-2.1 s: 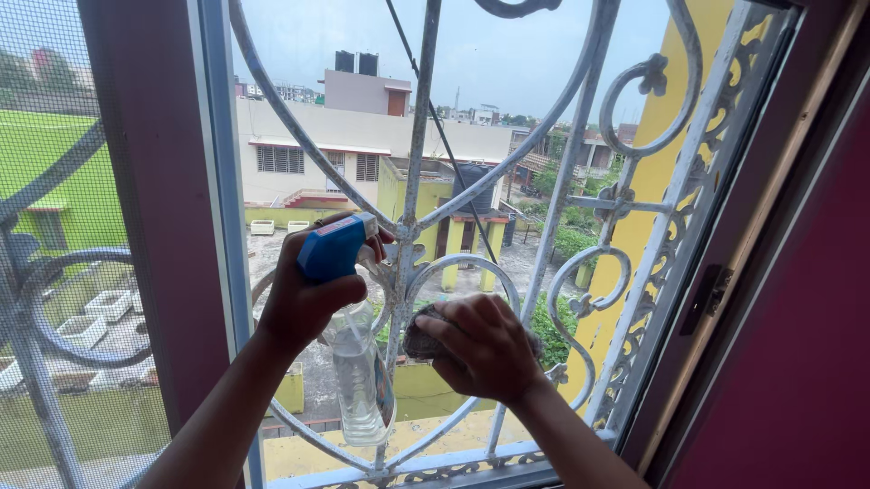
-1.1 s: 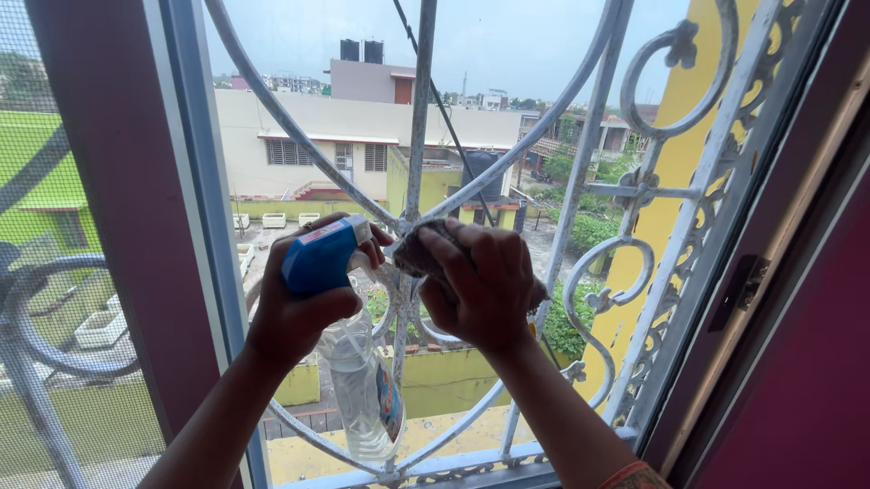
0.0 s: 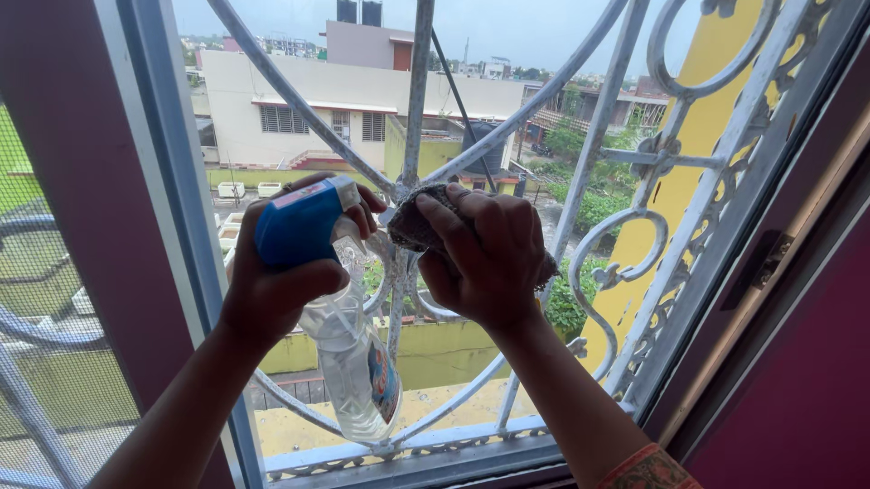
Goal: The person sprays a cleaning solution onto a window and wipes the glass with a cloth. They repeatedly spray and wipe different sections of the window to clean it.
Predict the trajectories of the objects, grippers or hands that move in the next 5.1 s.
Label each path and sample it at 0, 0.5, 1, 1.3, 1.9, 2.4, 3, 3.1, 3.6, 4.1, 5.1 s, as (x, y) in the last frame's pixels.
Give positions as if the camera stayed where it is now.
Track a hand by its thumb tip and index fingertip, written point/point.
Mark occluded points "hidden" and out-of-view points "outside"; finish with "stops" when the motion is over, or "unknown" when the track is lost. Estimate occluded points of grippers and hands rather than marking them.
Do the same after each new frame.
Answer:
clear spray bottle with blue trigger head: (333, 310) (338, 308) (334, 305) (336, 306) (339, 356) (343, 358) (343, 359) (343, 362) (338, 362) (346, 359) (346, 365)
grey cleaning cloth: (459, 232) (460, 324) (461, 203) (460, 233) (462, 311) (463, 203) (454, 281) (456, 297) (456, 226) (449, 267) (448, 242)
left hand: (338, 280)/(358, 206) (348, 272)/(350, 182) (341, 274)/(360, 201) (340, 280)/(356, 207) (349, 319)/(366, 284) (353, 322)/(366, 287) (351, 329)/(365, 291) (352, 331)/(366, 295) (346, 327)/(363, 296) (348, 336)/(364, 294) (352, 335)/(366, 296)
right hand: (425, 241)/(425, 197) (426, 338)/(414, 307) (432, 210)/(435, 161) (427, 243)/(427, 201) (426, 326)/(425, 292) (431, 219)/(432, 169) (420, 291)/(411, 257) (415, 311)/(412, 275) (438, 246)/(431, 199) (419, 274)/(404, 239) (409, 250)/(400, 209)

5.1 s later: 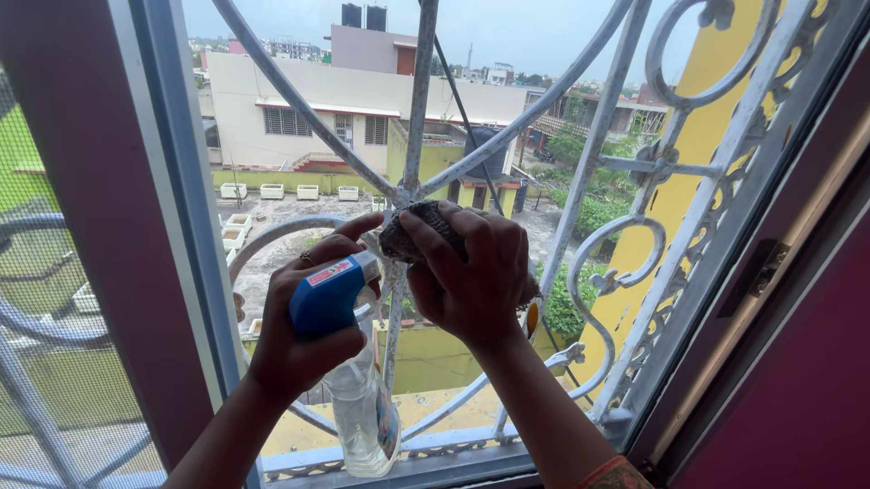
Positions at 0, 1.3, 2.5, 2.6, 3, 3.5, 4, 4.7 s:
clear spray bottle with blue trigger head: (351, 364) (348, 366) (336, 376) (339, 378) (329, 364) (294, 352) stops
grey cleaning cloth: (451, 246) (462, 283) (468, 306) (468, 308) (469, 310) (469, 299) (476, 163) (477, 217)
left hand: (356, 335)/(371, 297) (356, 339)/(370, 305) (373, 344)/(367, 329) (379, 354)/(373, 343) (364, 327)/(361, 318) (330, 307)/(332, 279) (324, 319)/(302, 270) (326, 321)/(312, 267)
right hand: (413, 253)/(405, 213) (426, 290)/(422, 265) (431, 313)/(423, 290) (431, 313)/(423, 290) (431, 318)/(425, 295) (434, 309)/(424, 282) (443, 173)/(438, 126) (439, 230)/(430, 195)

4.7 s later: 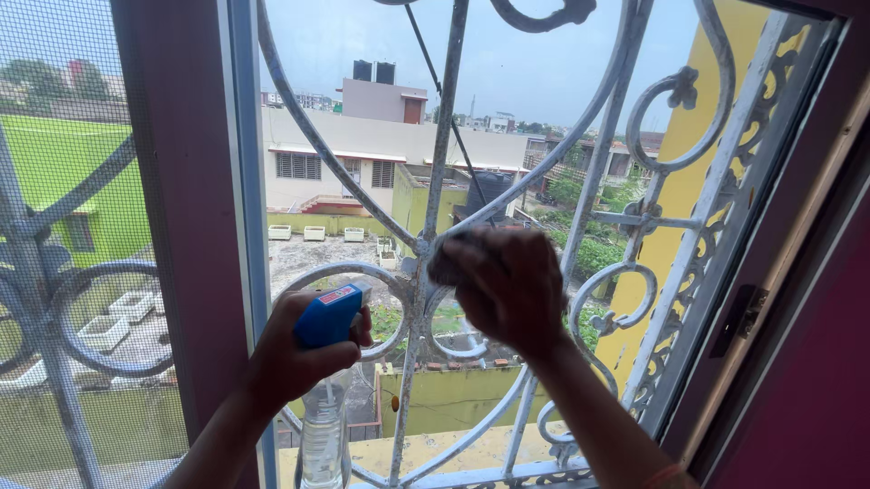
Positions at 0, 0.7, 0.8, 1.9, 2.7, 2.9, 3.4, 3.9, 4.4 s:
grey cleaning cloth: (489, 266) (471, 353) (474, 359) (474, 346) (481, 323) (472, 360) (469, 276) (459, 371) (458, 302)
left hand: (353, 356)/(343, 308) (351, 356)/(340, 309) (351, 355)/(355, 317) (352, 355)/(363, 321) (352, 362)/(354, 321) (350, 361)/(362, 322) (350, 361)/(360, 332) stops
right hand: (457, 276)/(450, 248) (434, 367)/(417, 349) (440, 375)/(419, 357) (428, 364)/(412, 349) (449, 340)/(455, 308) (436, 380)/(437, 350) (437, 294)/(441, 262) (426, 393)/(422, 374) (429, 323)/(420, 296)

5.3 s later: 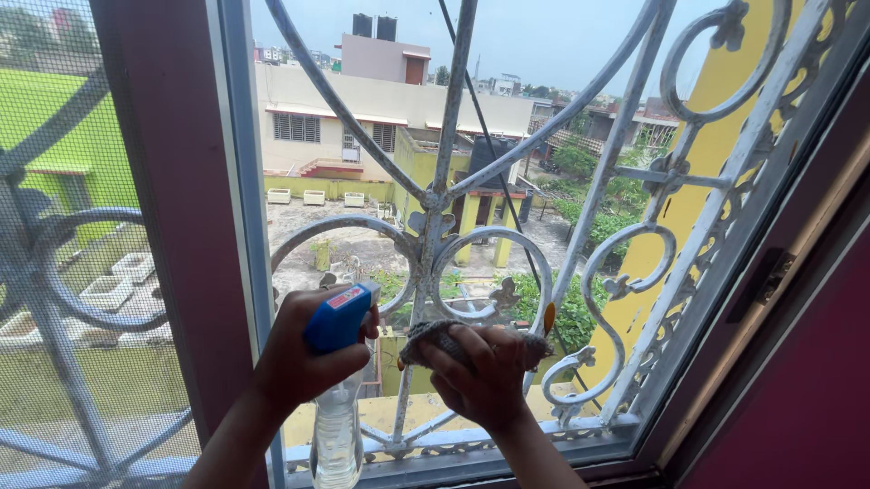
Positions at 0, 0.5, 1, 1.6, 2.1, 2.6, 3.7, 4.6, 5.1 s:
clear spray bottle with blue trigger head: (337, 386) (340, 390) (339, 386) (340, 384) (341, 384) (338, 389) (341, 388) (353, 454) (357, 464)
grey cleaning cloth: (472, 346) (476, 344) (475, 322) (461, 393) (469, 325) (465, 411) (463, 394) (463, 341) (465, 371)
left hand: (365, 348)/(367, 307) (363, 355)/(371, 328) (362, 360)/(368, 338) (366, 356)/(368, 325) (366, 360)/(359, 310) (362, 362)/(364, 340) (368, 360)/(372, 329) (367, 438)/(368, 404) (371, 447)/(370, 415)
right hand: (435, 363)/(426, 350) (448, 357)/(439, 337) (441, 333)/(440, 313) (430, 406)/(423, 387) (432, 333)/(432, 313) (433, 429)/(424, 412) (428, 404)/(414, 390) (433, 347)/(419, 331) (428, 384)/(421, 367)

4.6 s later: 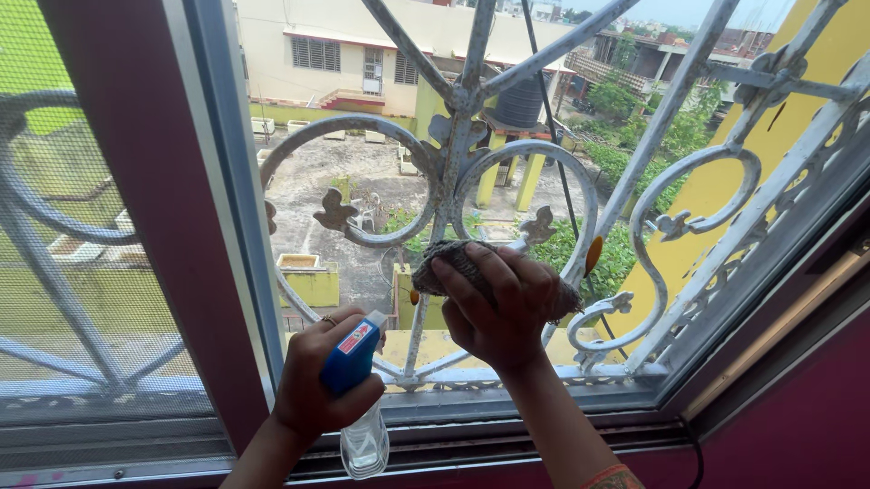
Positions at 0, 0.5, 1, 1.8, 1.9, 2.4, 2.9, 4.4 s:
clear spray bottle with blue trigger head: (357, 394) (362, 404) (374, 400) (374, 400) (371, 400) (374, 399) stops
grey cleaning cloth: (489, 278) (487, 312) (484, 344) (473, 373) (471, 378) (480, 326) (474, 376) (468, 397)
left hand: (373, 378)/(376, 342) (378, 388)/(378, 353) (392, 385)/(386, 341) stops
right hand: (452, 284)/(436, 264) (444, 324)/(437, 306) (455, 353)/(444, 330) (437, 385)/(425, 369) (437, 385)/(427, 369) (445, 333)/(440, 315) (437, 389)/(432, 381) (426, 407)/(416, 401)

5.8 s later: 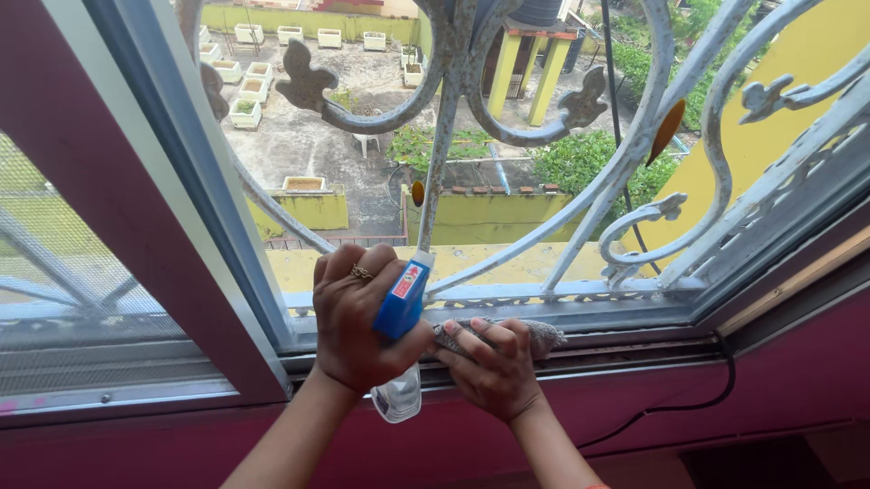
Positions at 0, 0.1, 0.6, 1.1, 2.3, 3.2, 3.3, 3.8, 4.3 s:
grey cleaning cloth: (495, 338) (497, 340) (505, 284) (499, 341) (505, 348) (499, 351) (504, 347) (503, 337) (498, 350)
left hand: (421, 322)/(406, 287) (425, 323)/(412, 285) (425, 316)/(414, 275) (427, 318)/(416, 281) (428, 316)/(419, 275) (433, 315)/(421, 272) (431, 317)/(420, 275) (432, 317)/(421, 272) (429, 313)/(416, 280)
right hand: (452, 359)/(437, 351) (454, 360)/(436, 348) (460, 295)/(439, 285) (463, 358)/(440, 347) (461, 359)/(442, 348) (463, 364)/(438, 349) (463, 358)/(441, 344) (452, 352)/(437, 337) (460, 369)/(434, 352)

